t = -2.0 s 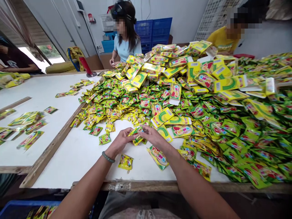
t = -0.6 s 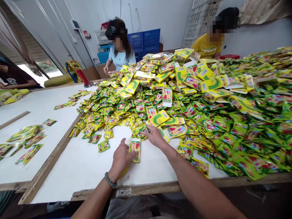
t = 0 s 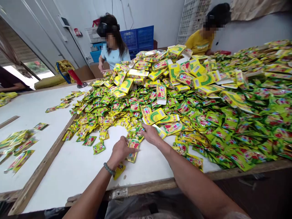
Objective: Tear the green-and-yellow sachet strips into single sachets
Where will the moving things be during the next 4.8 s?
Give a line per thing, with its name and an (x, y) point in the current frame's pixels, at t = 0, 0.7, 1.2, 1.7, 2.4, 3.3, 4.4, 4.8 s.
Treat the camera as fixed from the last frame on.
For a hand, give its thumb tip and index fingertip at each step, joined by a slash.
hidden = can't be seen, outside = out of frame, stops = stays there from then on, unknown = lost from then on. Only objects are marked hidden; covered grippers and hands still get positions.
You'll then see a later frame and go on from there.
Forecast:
yellow-green carton: (133, 150) (131, 145) (132, 147) (126, 148) (2, 148) (15, 144) stops
yellow sachet: (120, 171) (120, 171) (120, 171) (120, 171) (120, 171) (129, 140) hidden hidden
small bunch of green-and-yellow sachets: hidden hidden hidden hidden (133, 135) (135, 135) (161, 115) (158, 114)
yellow-green carton: (155, 116) (155, 116) (155, 116) (155, 116) (155, 116) (155, 116) (151, 117) (147, 113)
left hand: (139, 149)/(128, 143) (133, 144)/(131, 141) (134, 145)/(134, 141) (132, 144)/(132, 139) (62, 135)/(53, 133) (133, 141)/(128, 138) (150, 121)/(147, 114) (144, 115)/(143, 112)
right hand: (140, 132)/(143, 133) (137, 129)/(139, 128) (136, 136)/(139, 136) (133, 136)/(131, 137) (137, 141)/(130, 135) (135, 134)/(134, 132) (157, 113)/(159, 111) (157, 112)/(157, 110)

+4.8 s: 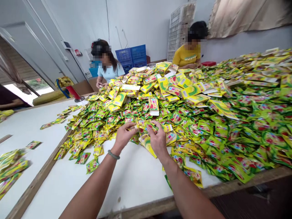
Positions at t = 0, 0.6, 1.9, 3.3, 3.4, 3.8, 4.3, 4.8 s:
small bunch of green-and-yellow sachets: (150, 127) (126, 151) (129, 145) hidden hidden hidden hidden hidden
yellow-green carton: (139, 127) (113, 145) (122, 159) (32, 163) (25, 163) stops
yellow-green carton: (148, 145) (148, 145) (148, 145) (141, 157) (134, 165) (131, 172) stops
yellow-green carton: (134, 129) (134, 129) (134, 129) (134, 129) (134, 129) (131, 139) (136, 160) (136, 160)
small bunch of green-and-yellow sachets: hidden hidden hidden hidden hidden hidden (118, 139) (126, 146)
left hand: (137, 128)/(136, 125) (118, 147)/(116, 143) (125, 153)/(126, 150) unknown
right hand: (148, 126)/(149, 123) (124, 149)/(125, 144) (129, 142)/(130, 143) (136, 150)/(139, 143) (130, 152)/(131, 151) (135, 144)/(135, 142) (136, 142)/(132, 137) (130, 144)/(129, 143)

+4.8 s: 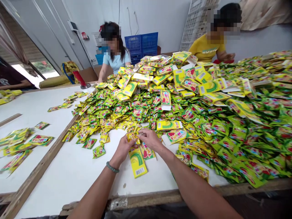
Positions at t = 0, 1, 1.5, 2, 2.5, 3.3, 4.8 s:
yellow-green carton: (137, 162) (137, 162) (137, 162) (134, 153) (127, 155) (128, 146) (131, 153)
small bunch of green-and-yellow sachets: (134, 136) (131, 137) (131, 141) (143, 129) (141, 133) (140, 128) (139, 139)
left hand: (140, 138)/(137, 136) (128, 141)/(128, 138) (131, 141)/(129, 136) (139, 164)/(134, 143) (132, 153)/(127, 149) (133, 148)/(134, 146) (135, 153)/(137, 139)
right hand: (138, 135)/(137, 134) (132, 136)/(132, 135) (132, 141)/(131, 140) (141, 129)/(141, 129) (140, 132)/(141, 132) (139, 128)/(140, 128) (138, 143)/(142, 144)

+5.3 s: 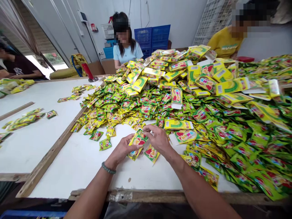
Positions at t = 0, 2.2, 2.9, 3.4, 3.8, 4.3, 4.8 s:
yellow-green carton: (137, 145) (28, 144) hidden hidden hidden hidden hidden
yellow-green carton: (152, 153) (149, 151) (142, 149) stops
small bunch of green-and-yellow sachets: hidden hidden (147, 128) (144, 132) (142, 132) stops
right hand: (144, 133)/(141, 131) (155, 136)/(155, 133) (153, 129)/(151, 126) (149, 127)/(154, 129) (145, 129)/(152, 131) (144, 130)/(146, 128) (143, 131)/(142, 131)

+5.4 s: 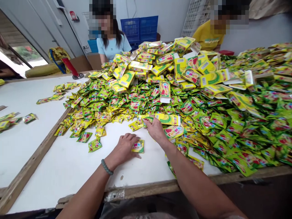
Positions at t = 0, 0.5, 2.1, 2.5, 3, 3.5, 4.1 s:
yellow-green carton: (136, 146) (131, 125) (129, 139) (129, 138) (125, 141) hidden hidden
small bunch of green-and-yellow sachets: (140, 123) (142, 123) (134, 126) hidden hidden hidden hidden
left hand: (139, 154)/(140, 136) (128, 132)/(122, 121) (133, 134)/(133, 130) (129, 131)/(131, 127) (131, 135)/(131, 131) unknown
right hand: (142, 119)/(145, 116) (138, 125)/(138, 121) (136, 127)/(136, 125) (132, 127)/(132, 125) (131, 134)/(128, 132) (154, 134)/(151, 131) (149, 130)/(151, 130)

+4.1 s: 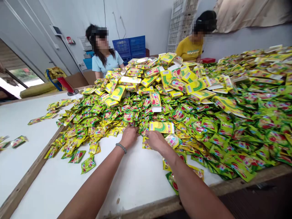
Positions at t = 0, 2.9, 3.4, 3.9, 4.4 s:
yellow-green carton: (172, 141) (131, 155) (131, 151) (131, 154) (126, 159)
small bunch of yellow sachets: (146, 141) (135, 141) (138, 131) (139, 136) (132, 140)
left hand: (139, 134)/(140, 130) (129, 150)/(122, 150) (130, 153)/(126, 149) (128, 152)/(125, 151) (128, 153)/(128, 149)
right hand: (145, 142)/(147, 142) (134, 141)/(138, 141) (137, 130)/(140, 129) (138, 137)/(140, 137) (130, 143)/(131, 140)

